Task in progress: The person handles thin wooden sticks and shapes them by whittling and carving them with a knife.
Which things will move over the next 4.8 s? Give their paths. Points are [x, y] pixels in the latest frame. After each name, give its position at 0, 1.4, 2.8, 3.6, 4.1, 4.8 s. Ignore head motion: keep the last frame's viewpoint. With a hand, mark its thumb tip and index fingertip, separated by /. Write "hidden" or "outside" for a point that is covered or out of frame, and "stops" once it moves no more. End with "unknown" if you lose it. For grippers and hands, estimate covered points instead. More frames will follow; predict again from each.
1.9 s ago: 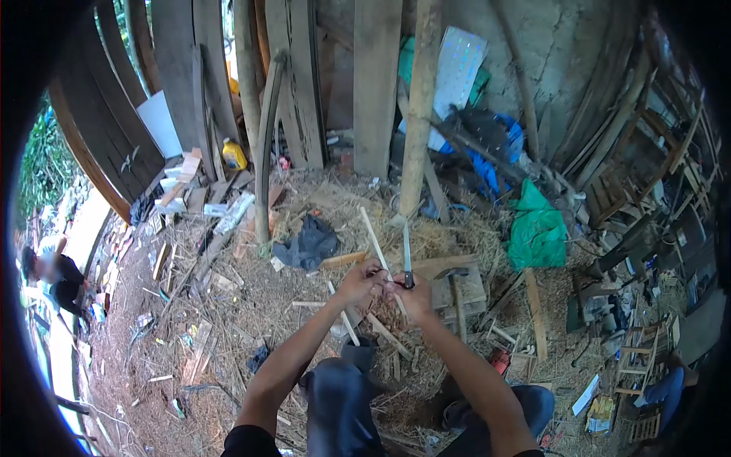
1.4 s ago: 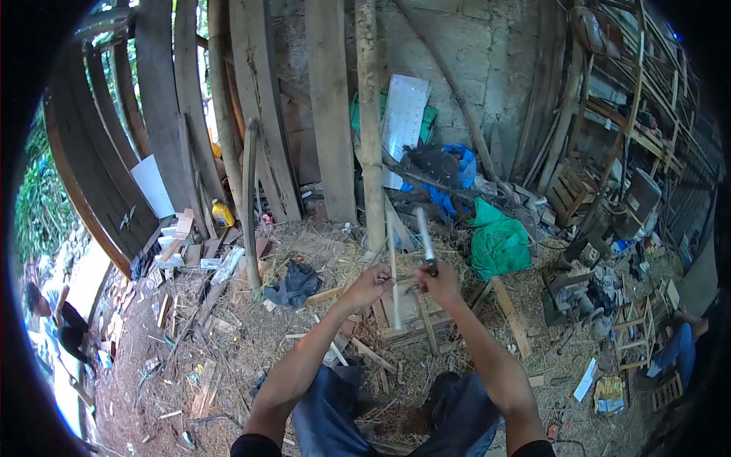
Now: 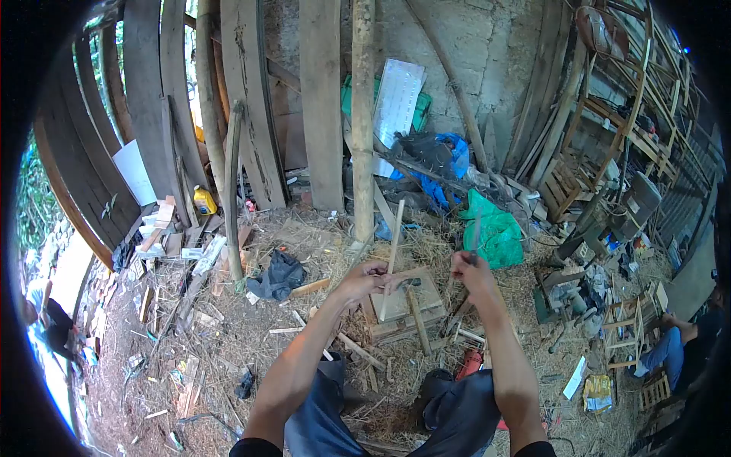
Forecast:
knife with dark handle: [475, 243] [409, 275] [437, 267] [494, 244] [406, 287] [451, 280]
thin pale wooden stick: [392, 260] [424, 242] [427, 282] [447, 278] [431, 265] [424, 286]
left hand: [389, 277]/[393, 271] [412, 281]/[421, 280] [416, 309]/[415, 315] [422, 301]/[427, 310] [416, 296]/[421, 298] [411, 309]/[413, 314]
right hand: [453, 257]/[451, 259] [424, 285]/[428, 280] [454, 274]/[453, 276] [467, 254]/[464, 260] [424, 293]/[430, 291] [456, 283]/[455, 287]

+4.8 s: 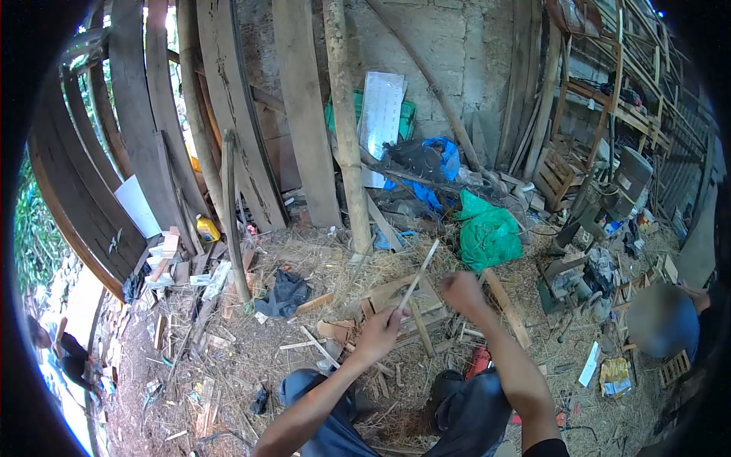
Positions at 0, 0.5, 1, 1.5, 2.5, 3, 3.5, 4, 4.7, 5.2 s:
knife with dark handle: [441, 281] [462, 263] [462, 228] [432, 264] [405, 274] [431, 264] [454, 256] [422, 269] [398, 283] [482, 262]
thin pale wooden stick: [411, 289] [415, 295] [421, 275] [395, 264] [406, 262] [418, 276] [410, 276] [395, 276] [406, 275] [407, 289]
left hand: [400, 312]/[404, 316] [393, 332]/[401, 330] [408, 307]/[410, 306] [398, 273]/[397, 273] [399, 282]/[402, 284] [411, 297]/[417, 294] [405, 288]/[415, 293] [390, 281]/[407, 289] [403, 290]/[408, 293] [391, 305]/[394, 307]
right hand: [446, 283]/[446, 287] [467, 278]/[474, 281] [439, 246]/[435, 254] [413, 273]/[413, 266] [418, 276]/[418, 270] [452, 265]/[454, 268] [450, 262]/[459, 271] [429, 263]/[436, 273] [423, 278]/[430, 282] [481, 278]/[482, 287]

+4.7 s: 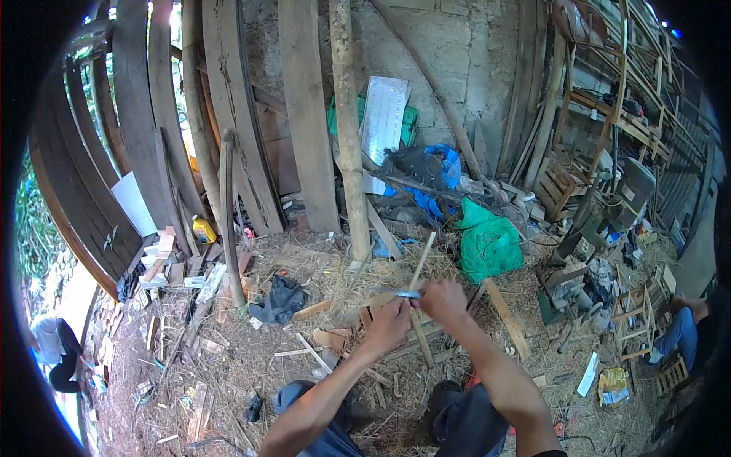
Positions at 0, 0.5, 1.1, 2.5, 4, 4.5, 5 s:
knife with dark handle: [401, 294] [487, 273] hidden [459, 274] [390, 278] stops
thin pale wooden stick: [411, 286] [411, 300] [411, 303] [389, 273] [388, 288] stops
left hand: [408, 302]/[413, 305] [395, 317]/[398, 319] [405, 314]/[407, 318] [358, 271]/[360, 272] [383, 295]/[382, 293] [386, 295]/[387, 291] [375, 297]/[375, 296]
right hand: [427, 288]/[434, 293] [484, 289]/[486, 298] [448, 277]/[451, 283] [438, 271]/[432, 282] [397, 289]/[392, 279] [398, 292]/[396, 283] [399, 293]/[407, 293]

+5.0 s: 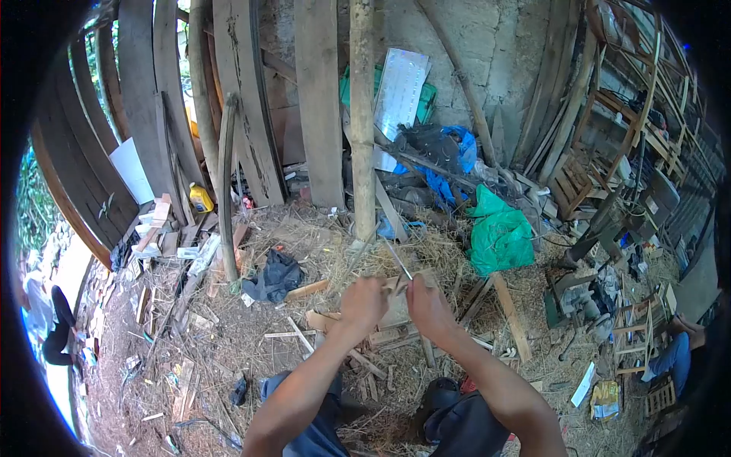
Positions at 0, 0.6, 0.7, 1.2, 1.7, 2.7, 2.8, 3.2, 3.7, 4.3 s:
knife with dark handle: [402, 266] [396, 278] [397, 279] [394, 288] [392, 284] [409, 310] [420, 302] [454, 270] [467, 245] [493, 248]
thin pale wooden stick: [396, 286] hidden hidden hidden [392, 289] [380, 290] [384, 283] [388, 269] [391, 269] [444, 291]
left hand: [379, 290]/[379, 287] [430, 224]/[429, 200] [446, 220]/[447, 194] [417, 238]/[415, 224] [398, 287]/[398, 277] [362, 264]/[362, 252] [353, 257]/[349, 244] [316, 240]/[312, 237] [374, 271]/[368, 254] [436, 298]/[439, 295]
right hand: [407, 287]/[417, 288] [398, 296]/[409, 298] [398, 298]/[407, 298] [407, 300]/[410, 298] [399, 308]/[402, 299] [408, 335]/[414, 332] [422, 312]/[431, 309] [449, 289]/[448, 285] [454, 274]/[453, 273] [478, 280]/[466, 280]

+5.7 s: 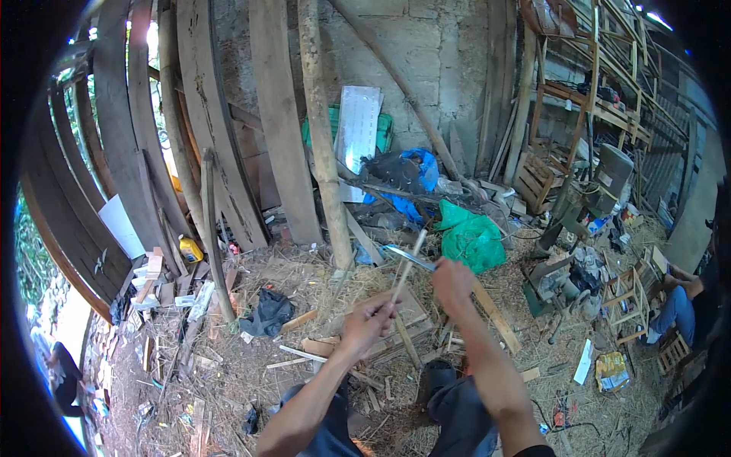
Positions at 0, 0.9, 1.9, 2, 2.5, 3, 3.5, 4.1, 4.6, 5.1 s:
knife with dark handle: [413, 259] [458, 260] [456, 259] [454, 244] [385, 293] [425, 265] [434, 267] [460, 245] [440, 266] [412, 283]
thin pale wooden stick: [404, 278] [390, 279] [386, 283] [391, 280] [393, 276] [396, 291] [397, 306] [406, 294] [363, 271] [360, 244]
left hand: [392, 304]/[402, 299] [375, 308]/[388, 306] [375, 308]/[385, 308] [376, 308]/[385, 305] [389, 307]/[396, 298] [383, 317]/[384, 302] [388, 324]/[388, 312] [385, 320]/[387, 307] [332, 263]/[305, 247] [371, 269]/[376, 266]
right hand: [436, 265]/[438, 275] [460, 271]/[466, 276] [459, 268]/[463, 279] [443, 261]/[439, 276] [414, 291]/[417, 293] [450, 271]/[452, 276] [454, 272]/[457, 276] [438, 258]/[434, 267] [422, 289]/[422, 294] [406, 285]/[405, 295]

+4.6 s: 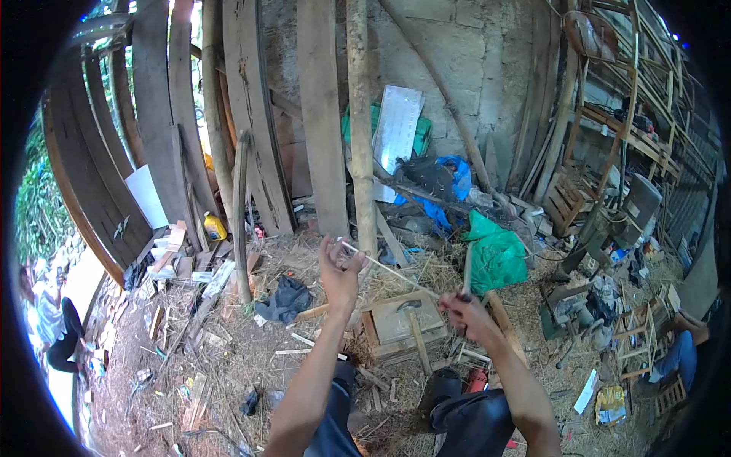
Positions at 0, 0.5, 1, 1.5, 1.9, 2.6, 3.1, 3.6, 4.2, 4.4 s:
knife with dark handle: [467, 275] [437, 288] [431, 293] [509, 275] [466, 235] [406, 285] [392, 272] [390, 275] [388, 276] [384, 278]
thin pale wooden stick: [392, 271] [393, 243] [446, 274] [459, 297] [418, 283] [391, 283] [384, 287] stops
left hand: [362, 258]/[337, 240] [401, 269]/[405, 267] [433, 309]/[440, 314] [431, 342]/[435, 345] [394, 316]/[396, 314] [391, 286]/[391, 278] [383, 292]/[383, 286] [384, 290]/[382, 281] [388, 292]/[386, 284] [387, 294]/[385, 287]
right hand: [447, 296]/[446, 301] [432, 290]/[428, 299] [449, 285]/[452, 288] [503, 282]/[508, 291] [439, 252]/[434, 255] [395, 287]/[399, 276] [403, 287]/[398, 279] [402, 290]/[398, 284] [400, 291]/[394, 284] [398, 296]/[394, 286]

